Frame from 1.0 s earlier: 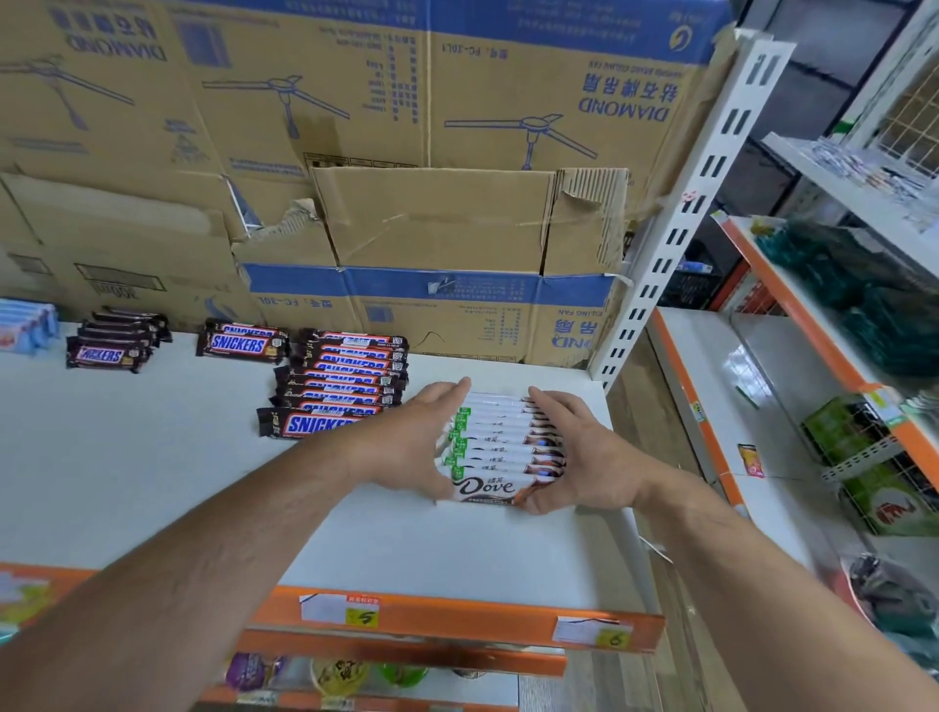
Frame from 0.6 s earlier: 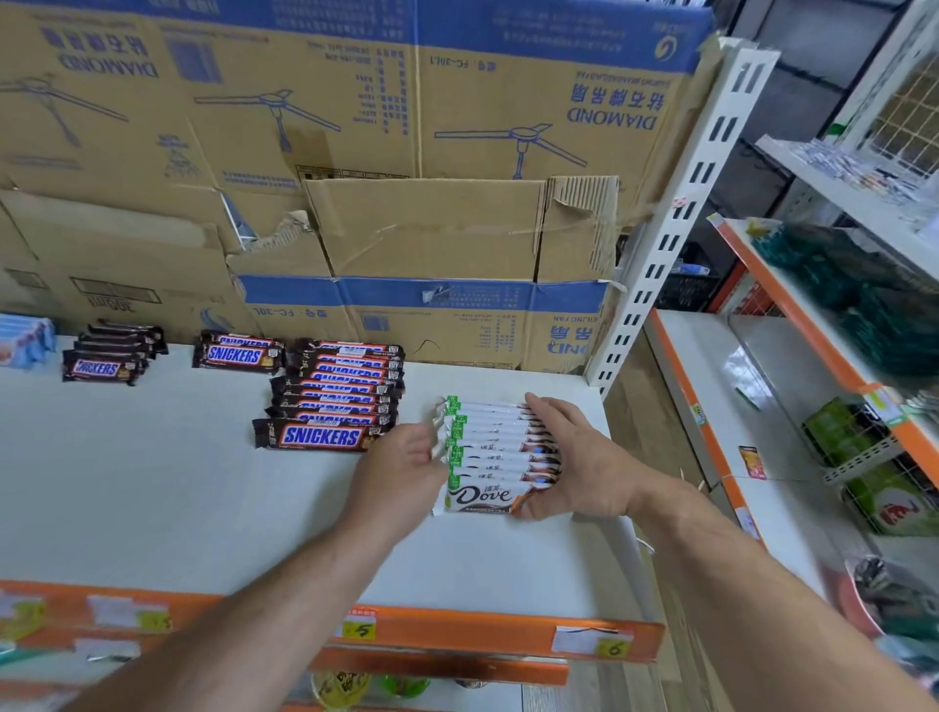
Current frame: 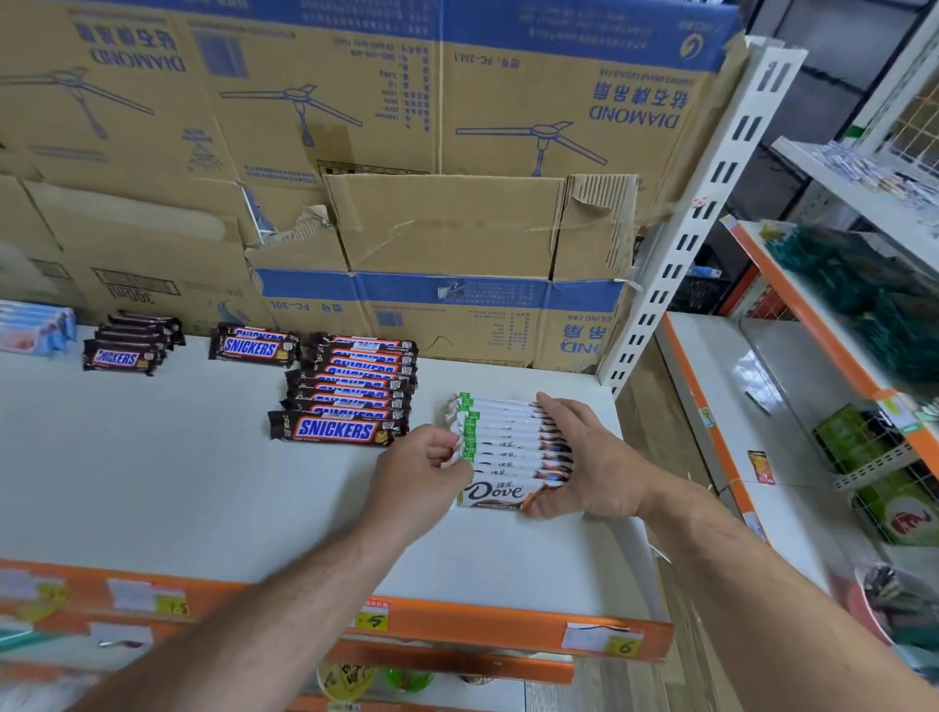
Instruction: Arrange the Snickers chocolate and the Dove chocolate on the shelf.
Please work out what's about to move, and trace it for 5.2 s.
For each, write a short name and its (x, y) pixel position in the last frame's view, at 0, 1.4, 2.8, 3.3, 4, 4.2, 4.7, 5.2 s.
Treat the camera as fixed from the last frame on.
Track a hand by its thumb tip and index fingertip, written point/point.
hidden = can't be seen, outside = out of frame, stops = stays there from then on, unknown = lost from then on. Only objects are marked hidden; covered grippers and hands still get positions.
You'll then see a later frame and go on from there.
stack of white Dove chocolate bars: (508, 452) (508, 452) (518, 457) (516, 456) (503, 410) (504, 400) (504, 387) (505, 392)
left hand: (466, 464)/(462, 443) (472, 433)/(469, 398) (481, 504)/(497, 386) (481, 508)/(499, 385) (471, 450)/(497, 353) (473, 439)/(498, 346) (506, 435)/(501, 369) (513, 482)/(500, 405)
right hand: (527, 515)/(541, 393) (526, 514)/(543, 391) (569, 503)/(598, 506) (557, 500)/(582, 500) (506, 464)/(542, 368) (506, 453)/(542, 362) (511, 434)/(538, 373) (518, 470)/(534, 404)

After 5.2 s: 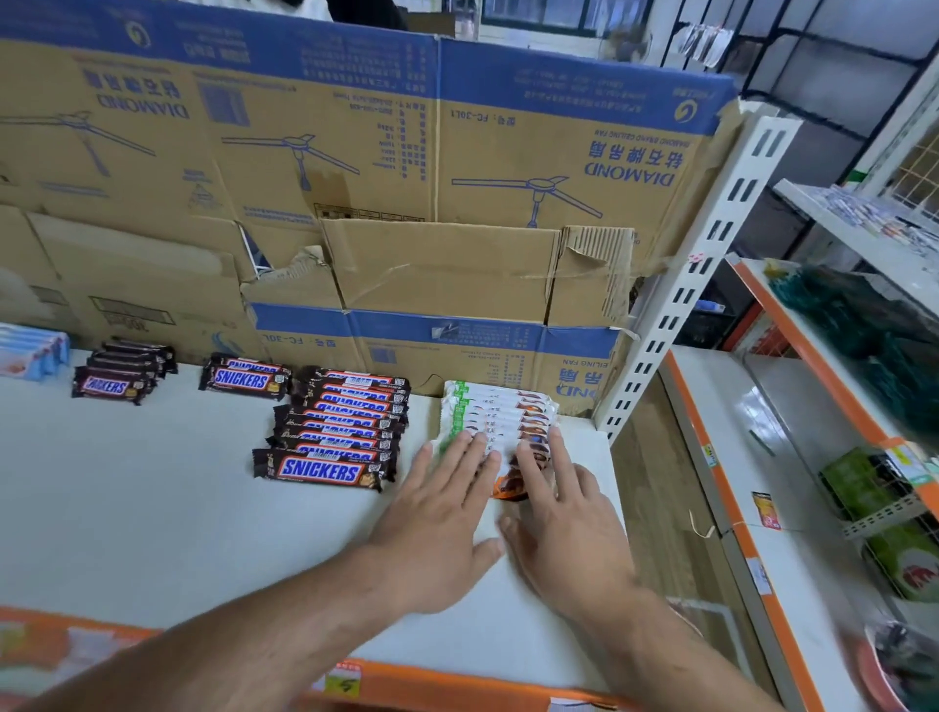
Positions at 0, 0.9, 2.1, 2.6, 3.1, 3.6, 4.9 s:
left hand: (500, 535)/(490, 451) (442, 396)/(454, 386) (449, 401)/(459, 384) (443, 402)/(457, 387) (437, 420)/(461, 407) (443, 454)/(444, 438) (448, 456)/(446, 436)
right hand: (506, 520)/(526, 450) (539, 433)/(557, 425) (536, 422)/(546, 416) (536, 424)/(548, 417) (553, 439)/(542, 439) (546, 452)/(551, 460) (542, 487)/(560, 488)

